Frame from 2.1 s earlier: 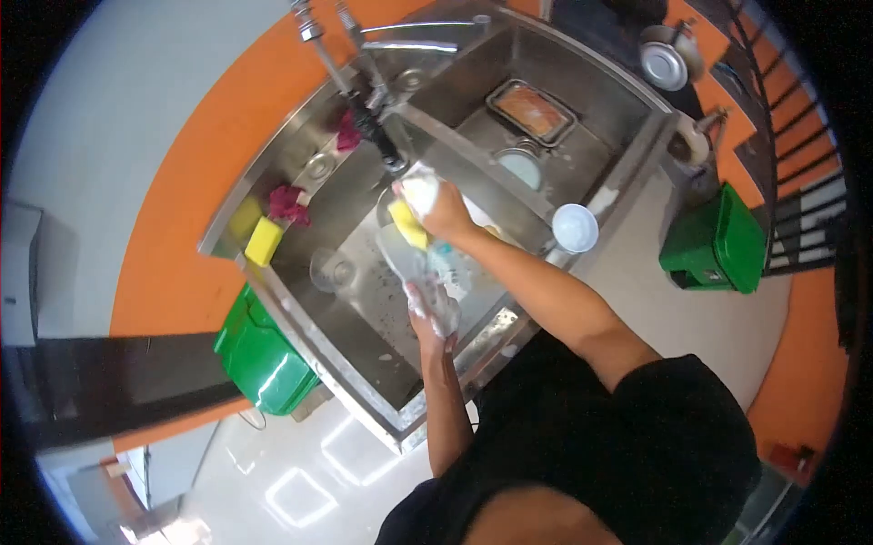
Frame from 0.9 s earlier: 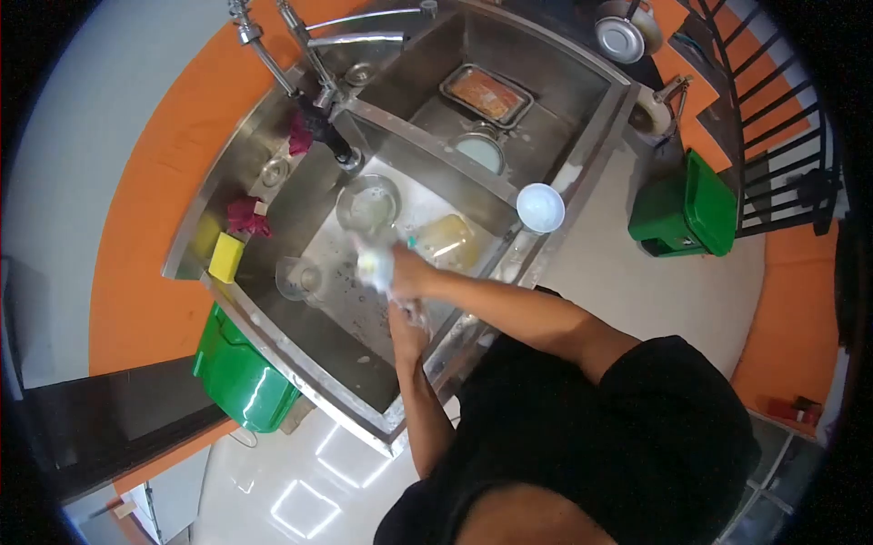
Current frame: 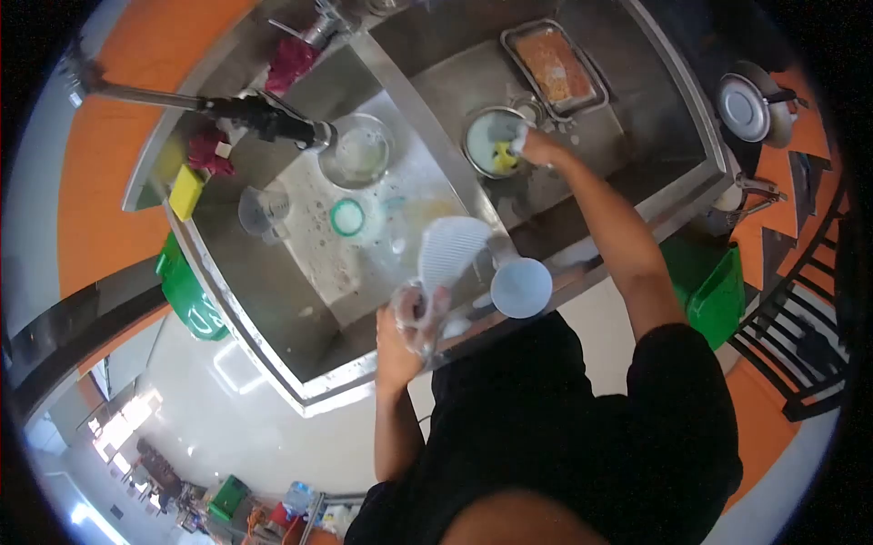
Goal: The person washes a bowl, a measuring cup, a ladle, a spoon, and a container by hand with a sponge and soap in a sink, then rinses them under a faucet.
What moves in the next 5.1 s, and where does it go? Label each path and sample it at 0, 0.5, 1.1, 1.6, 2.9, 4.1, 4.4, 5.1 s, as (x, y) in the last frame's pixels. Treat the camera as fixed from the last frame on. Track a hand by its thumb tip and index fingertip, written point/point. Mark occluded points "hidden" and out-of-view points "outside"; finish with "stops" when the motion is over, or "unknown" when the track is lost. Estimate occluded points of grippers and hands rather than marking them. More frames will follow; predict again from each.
yellow soapy sponge: (505, 155) (506, 148) (500, 156) (501, 156) hidden (510, 138) (375, 215) (256, 296)
white rice paddle spoon: (442, 264) (501, 295) (503, 280) (480, 255) (477, 265) stops
teal plastic ladle: (351, 217) (351, 217) (351, 217) (351, 217) (351, 217) (291, 269) (289, 298) (299, 271)
left hand: (435, 295)/(426, 289) (498, 324)/(488, 310) (489, 313)/(479, 276) (473, 285)/(464, 267) (358, 239)/(354, 243) (283, 275)/(272, 273) (274, 298)/(277, 284) (275, 301)/(273, 284)
right hand: (510, 147)/(512, 127) (507, 154)/(511, 144) (505, 162)/(508, 151) (501, 168)/(508, 154) (514, 164)/(512, 156) (498, 137)/(499, 114) (379, 228)/(358, 186) (270, 307)/(269, 299)

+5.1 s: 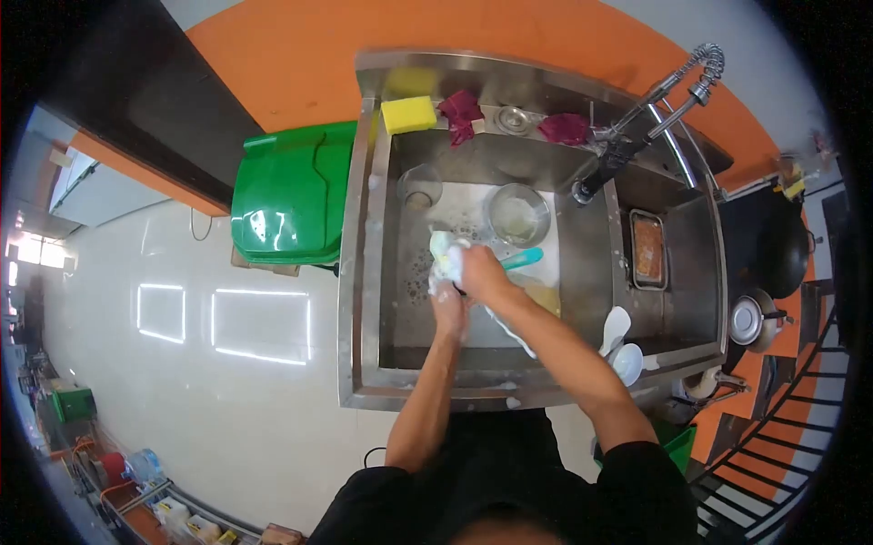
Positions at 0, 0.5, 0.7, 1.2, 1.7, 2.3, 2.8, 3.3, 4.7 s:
yellow soapy sponge: (442, 251) (461, 270) (466, 255) (500, 247) (477, 263) (473, 293) (492, 309) (501, 309) (467, 228)
teal plastic ladle: (502, 263) (457, 258) (465, 251) (435, 263) (441, 275) (435, 272) (435, 263) (419, 248) (473, 292)
left hand: (446, 270)/(446, 256) (458, 275)/(445, 247) (462, 274)/(457, 244) (421, 256)/(423, 245) (436, 262)/(441, 251) (439, 267)/(439, 255) (432, 256)/(428, 248) (415, 240)/(419, 230) (442, 244)/(458, 233)
right hand: (453, 270)/(451, 263) (474, 278)/(470, 270) (471, 278)/(466, 271) (502, 260)/(509, 231) (484, 279)/(477, 263) (474, 298)/(469, 274) (496, 320)/(491, 299) (500, 312)/(504, 290) (470, 267)/(481, 239)

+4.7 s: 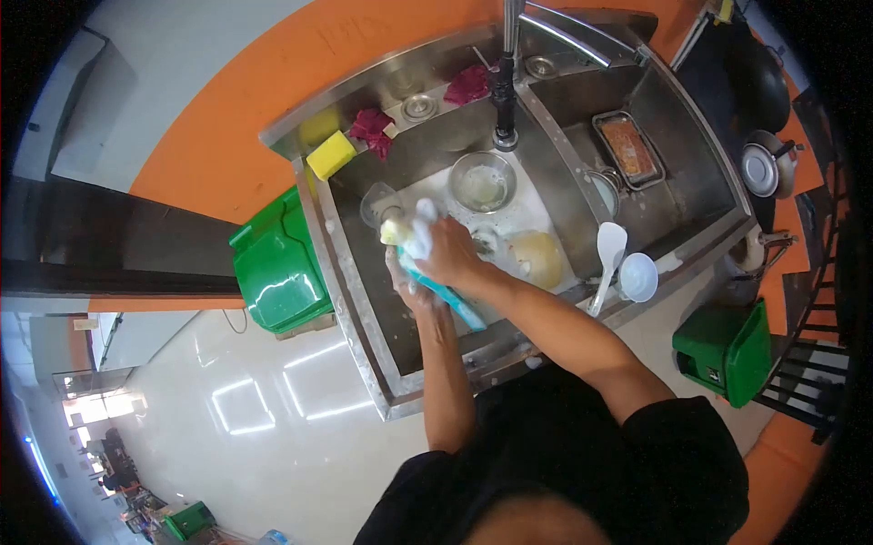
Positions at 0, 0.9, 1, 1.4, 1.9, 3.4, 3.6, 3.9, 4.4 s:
yellow soapy sponge: (398, 232) (405, 280) (410, 284) (415, 293) (454, 316) (429, 294) (452, 301) (437, 265) (422, 283)
teal plastic ladle: (430, 282) (408, 248) (391, 256) (397, 259) (385, 272) (403, 260) (392, 246) (397, 255) (378, 265)
left hand: (388, 254)/(400, 237) (408, 264)/(380, 250) (380, 265)/(374, 247) (406, 273)/(378, 262) (374, 287)/(352, 265) (396, 259)/(392, 256) (375, 258)/(378, 243) (384, 272)/(386, 250) (354, 295)/(373, 252)
right hand: (416, 262)/(417, 233) (420, 289)/(410, 265) (424, 291)/(417, 267) (427, 296)/(417, 275) (455, 311)/(444, 293) (450, 303)/(443, 269) (458, 311)/(450, 285) (444, 289)/(443, 270) (433, 293)/(433, 277)

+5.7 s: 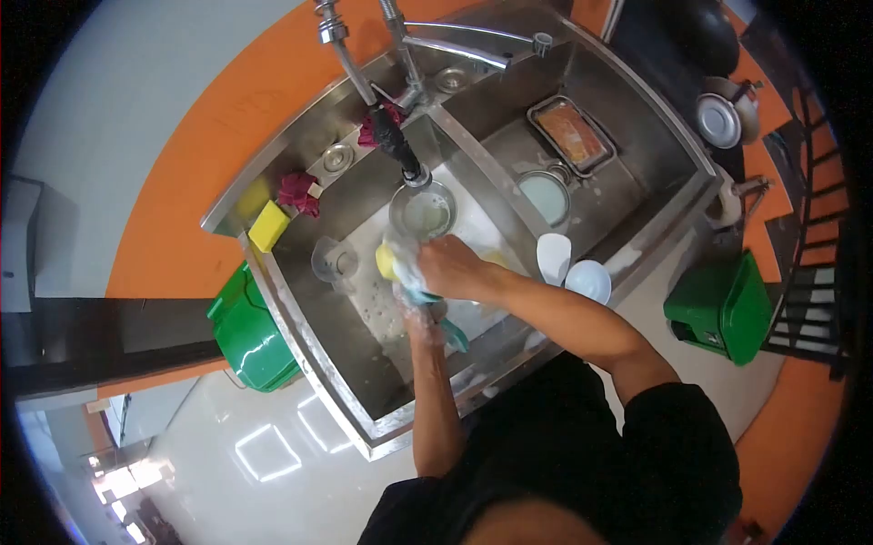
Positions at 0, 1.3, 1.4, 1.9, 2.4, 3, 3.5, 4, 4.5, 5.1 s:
yellow soapy sponge: (389, 262) (544, 189) stops
teal plastic ladle: (427, 297) (409, 232) (409, 233) (400, 259) (410, 229) (406, 244) (418, 247) (426, 245) (413, 248) (397, 251)
black spring faucet sprayer: (396, 144) (382, 176) (381, 175) (398, 118) (377, 170) (379, 197) (370, 210) (373, 217) (376, 226) (385, 232)
left hand: (405, 286)/(405, 274) (411, 226)/(395, 227) (404, 225)/(395, 227) (384, 253)/(390, 254) (400, 222)/(402, 226) (395, 235)/(413, 239) (403, 246)/(406, 249) (406, 243)/(402, 247) (404, 251)/(401, 251) (395, 257)/(397, 254)
right hand: (412, 271)/(414, 263) (352, 156)/(359, 163) (352, 158)/(360, 163) (368, 109)/(373, 84) (349, 152)/(353, 142) (348, 151)/(362, 171) (337, 163)/(351, 175) (338, 158)/(356, 188) (348, 167)/(367, 194) (360, 174)/(381, 203)

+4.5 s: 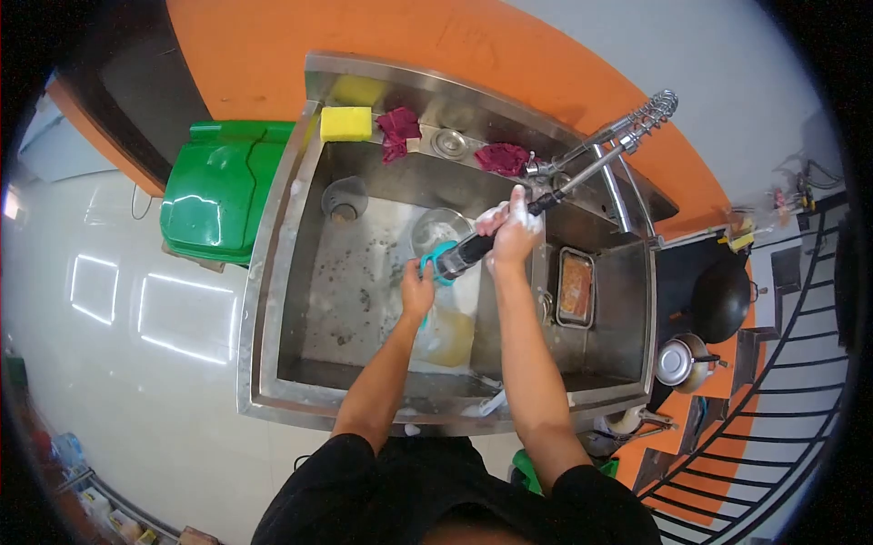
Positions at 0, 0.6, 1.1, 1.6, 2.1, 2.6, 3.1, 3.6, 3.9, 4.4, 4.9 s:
teal plastic ladle: (436, 266) (423, 256) (442, 284) (395, 273) (412, 264) (423, 284) (414, 279) (430, 271) (432, 279) stops
black spring faucet sprayer: (486, 238) (486, 250) (524, 227) (501, 191) (482, 224) (490, 247) stops
left hand: (429, 261)/(423, 258) (418, 259)/(419, 257) (431, 270)/(436, 294) (387, 266)/(392, 284) (411, 267)/(418, 273) (421, 282)/(432, 284) (418, 275)/(429, 274) (434, 272)/(445, 273) (430, 281)/(423, 263) (430, 293)/(415, 262) (427, 283)/(415, 266)
right hand: (521, 184)/(511, 215) (523, 198)/(512, 231) (542, 186)/(532, 200) (516, 153)/(529, 148) (506, 173)/(493, 198) (511, 193)/(502, 225) (518, 196)/(510, 226) (505, 198)/(500, 224) (499, 200)/(493, 227) (505, 203)/(496, 228) (519, 192)/(508, 223)

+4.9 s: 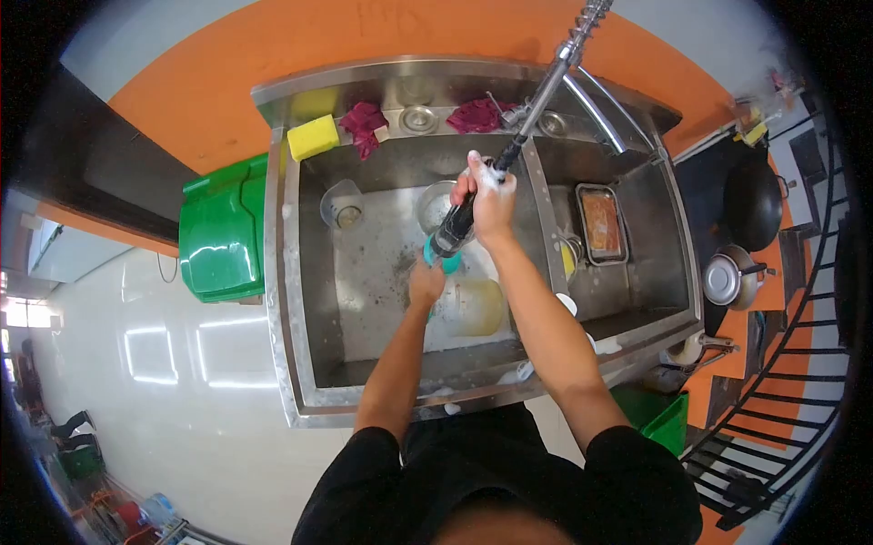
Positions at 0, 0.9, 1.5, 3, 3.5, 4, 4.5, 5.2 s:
teal plastic ladle: (442, 258) (460, 249) (392, 216) (455, 156) (449, 165) (439, 247) (446, 253) (458, 259)
black spring faucet sprayer: (464, 214) (463, 206) (474, 171) (485, 170) (488, 183) (479, 183) (479, 200) (471, 203)
left hand: (440, 260)/(424, 247) (450, 251)/(447, 240) (398, 214)/(387, 213) (496, 189)/(453, 149) (494, 197)/(460, 160) (442, 250)/(422, 229) (437, 256)/(437, 224) (445, 264)/(457, 239)
right hand: (475, 148)/(475, 182) (481, 143)/(482, 174) (455, 156)/(457, 156) (452, 201)/(438, 197) (506, 175)/(478, 178) (475, 138)/(473, 170) (479, 156)/(475, 181) (475, 158)/(471, 172)

